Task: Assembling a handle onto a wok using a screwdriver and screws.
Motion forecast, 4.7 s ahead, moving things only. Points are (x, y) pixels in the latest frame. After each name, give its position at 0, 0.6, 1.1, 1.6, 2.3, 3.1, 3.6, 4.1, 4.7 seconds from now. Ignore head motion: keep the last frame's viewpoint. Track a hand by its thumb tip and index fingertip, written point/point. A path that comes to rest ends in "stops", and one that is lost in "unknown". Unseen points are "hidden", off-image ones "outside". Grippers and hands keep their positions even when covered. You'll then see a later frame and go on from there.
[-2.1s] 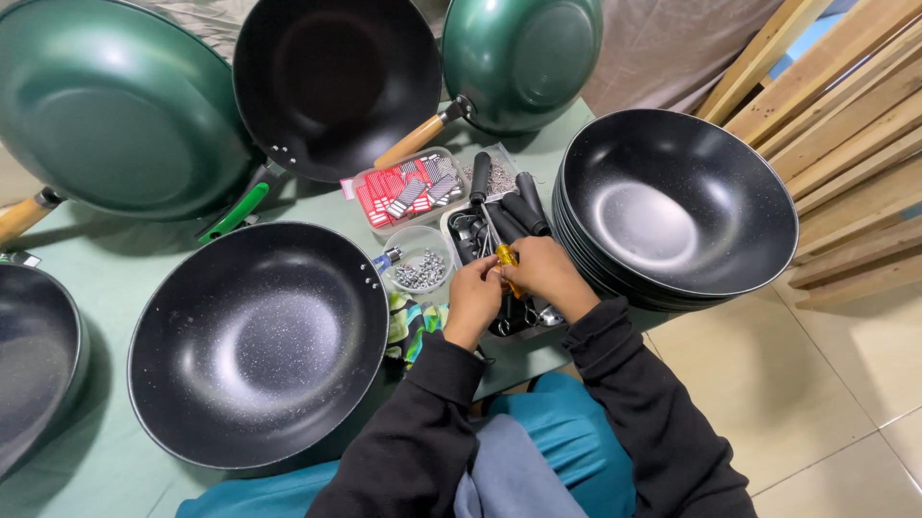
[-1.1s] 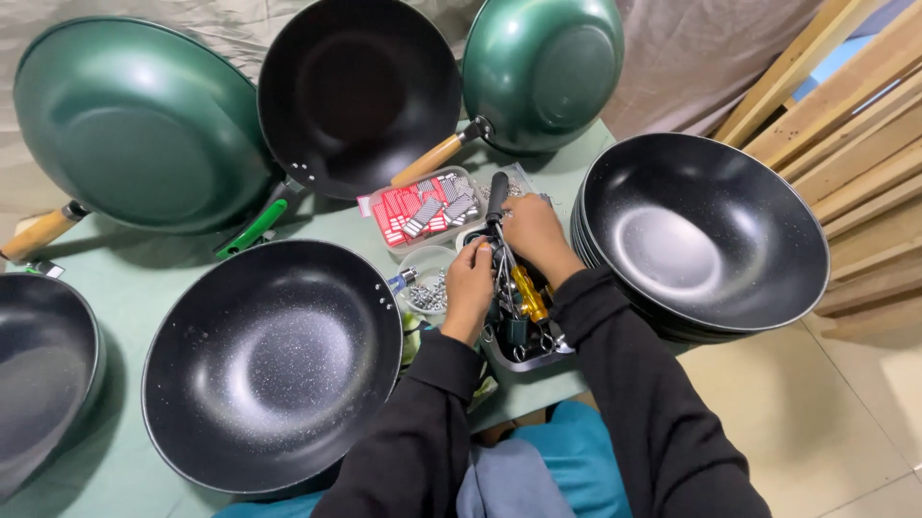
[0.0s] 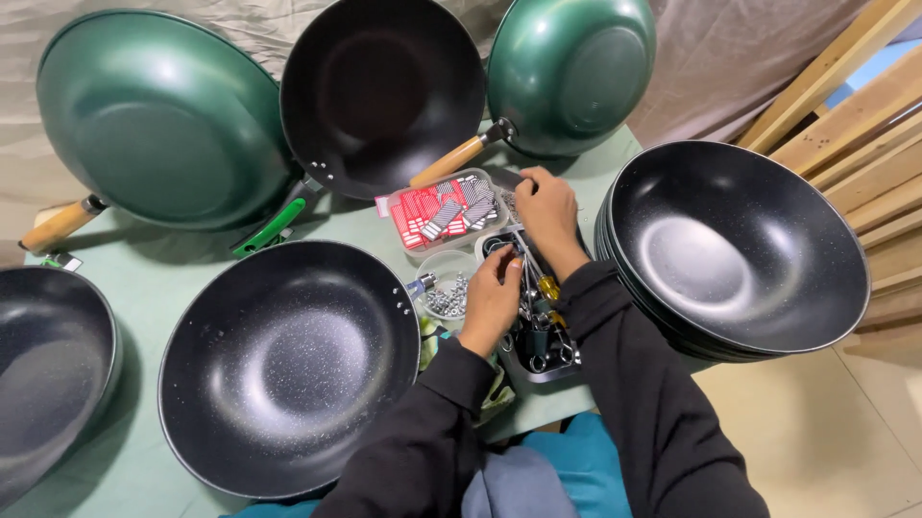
black plastic wok handle: (529, 189) (426, 284) (400, 313) (397, 334) (405, 328) (441, 327) (440, 324) (491, 268) (482, 296)
left hand: (518, 261)/(512, 245) (444, 300)/(431, 271) (404, 323)/(409, 301) (417, 316)/(410, 287) (418, 314)/(409, 282) (429, 304)/(421, 280) (430, 299)/(425, 276) (456, 327)/(460, 299) (446, 350)/(445, 338)
right hand: (530, 182)/(522, 176) (422, 254)/(426, 263) (387, 334)/(379, 298) (394, 334)/(382, 310) (403, 328)/(388, 306) (429, 288)/(424, 274) (428, 285)/(422, 273) (489, 247)/(503, 211) (449, 291)/(455, 271)

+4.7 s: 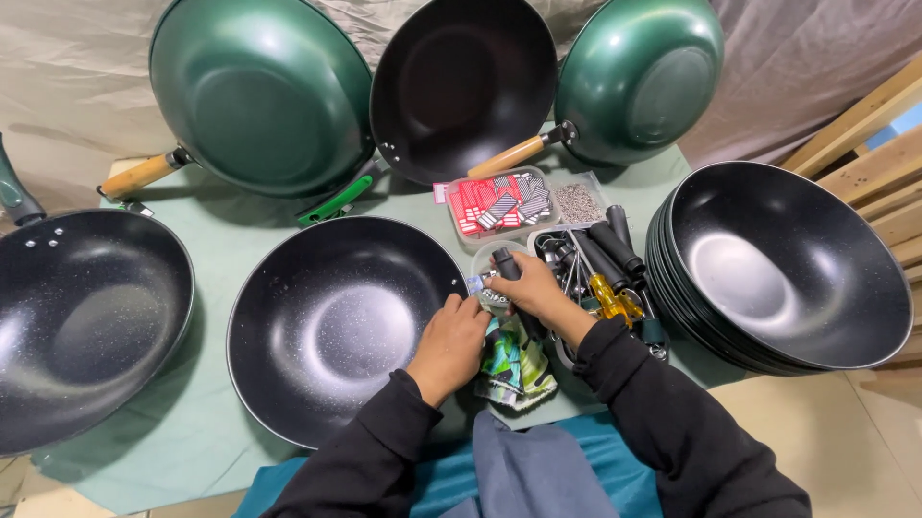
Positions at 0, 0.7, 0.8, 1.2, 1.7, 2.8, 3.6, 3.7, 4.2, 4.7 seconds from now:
black plastic wok handle: (519, 291) (519, 294) (518, 295) (505, 299) (516, 294) (521, 289) (512, 297) (510, 297) (515, 295) (527, 258)
left hand: (478, 339)/(479, 328) (465, 342)/(470, 330) (466, 330)/(470, 318) (472, 313)/(464, 284) (470, 312)/(463, 285) (483, 296)/(473, 278) (476, 304)/(474, 271) (478, 305)/(476, 272) (481, 305)/(476, 277) (481, 303)/(478, 279)
right hand: (487, 283)/(493, 264) (484, 290)/(485, 275) (484, 293)/(486, 276) (472, 301)/(474, 282) (481, 295)/(484, 276) (489, 281)/(493, 267) (477, 289)/(484, 271) (474, 289)/(481, 271) (480, 287)/(484, 270) (497, 261)/(503, 238)

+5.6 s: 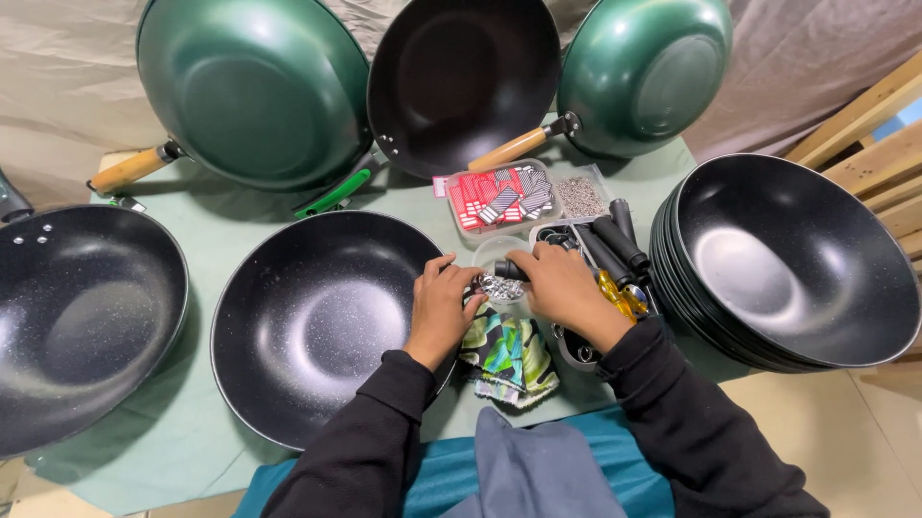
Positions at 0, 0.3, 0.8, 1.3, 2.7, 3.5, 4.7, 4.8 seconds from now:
right hand: (527, 286)/(513, 258) (532, 282)/(512, 270) (530, 282)/(508, 268) (528, 283)/(505, 266) (527, 284)/(505, 271) stops

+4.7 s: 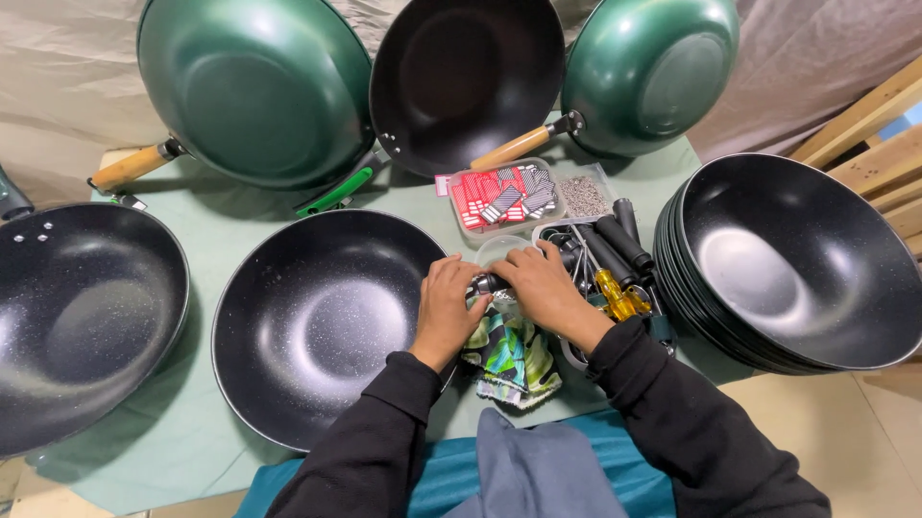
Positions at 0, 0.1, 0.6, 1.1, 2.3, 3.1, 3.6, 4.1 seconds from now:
right hand: (513, 294)/(500, 274) (514, 294)/(502, 274) (529, 283)/(513, 272) (517, 291)/(505, 275) (529, 287)/(512, 272) (518, 290)/(502, 271) (529, 287)/(513, 270) (532, 283)/(517, 267)

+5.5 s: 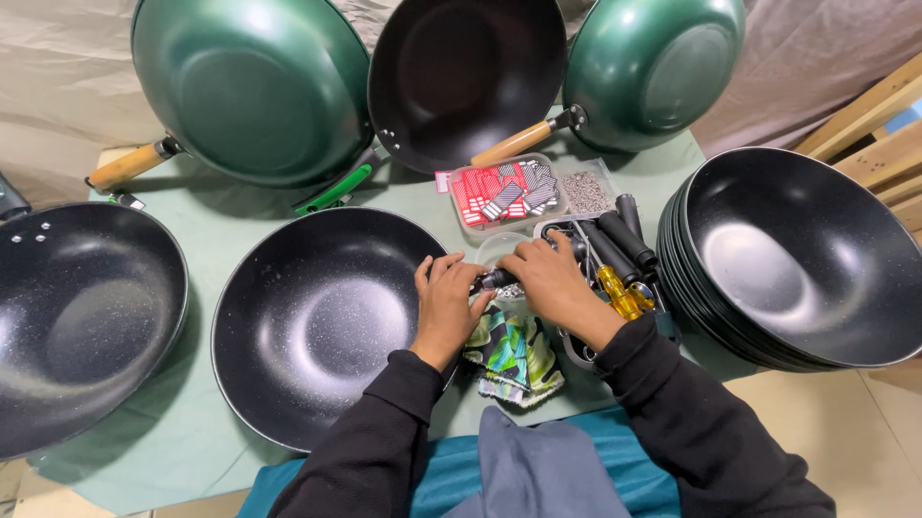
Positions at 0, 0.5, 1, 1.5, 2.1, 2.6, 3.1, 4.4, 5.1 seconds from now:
left hand: (491, 296)/(483, 272) (479, 288)/(484, 273) (454, 281)/(477, 272) (486, 296)/(478, 276) (484, 300)/(476, 272) (486, 297)/(482, 276) (482, 303)/(474, 256) (484, 301)/(478, 276) (483, 299)/(476, 277)

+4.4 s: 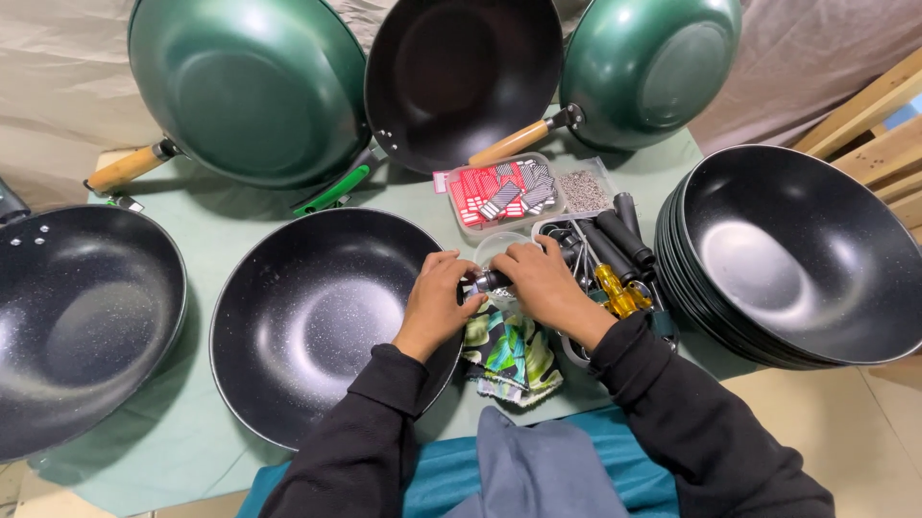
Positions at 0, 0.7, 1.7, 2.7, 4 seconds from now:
right hand: (514, 289)/(502, 271) (516, 288)/(505, 271) (521, 287)/(506, 266) (525, 288)/(511, 266) (532, 280)/(498, 271)

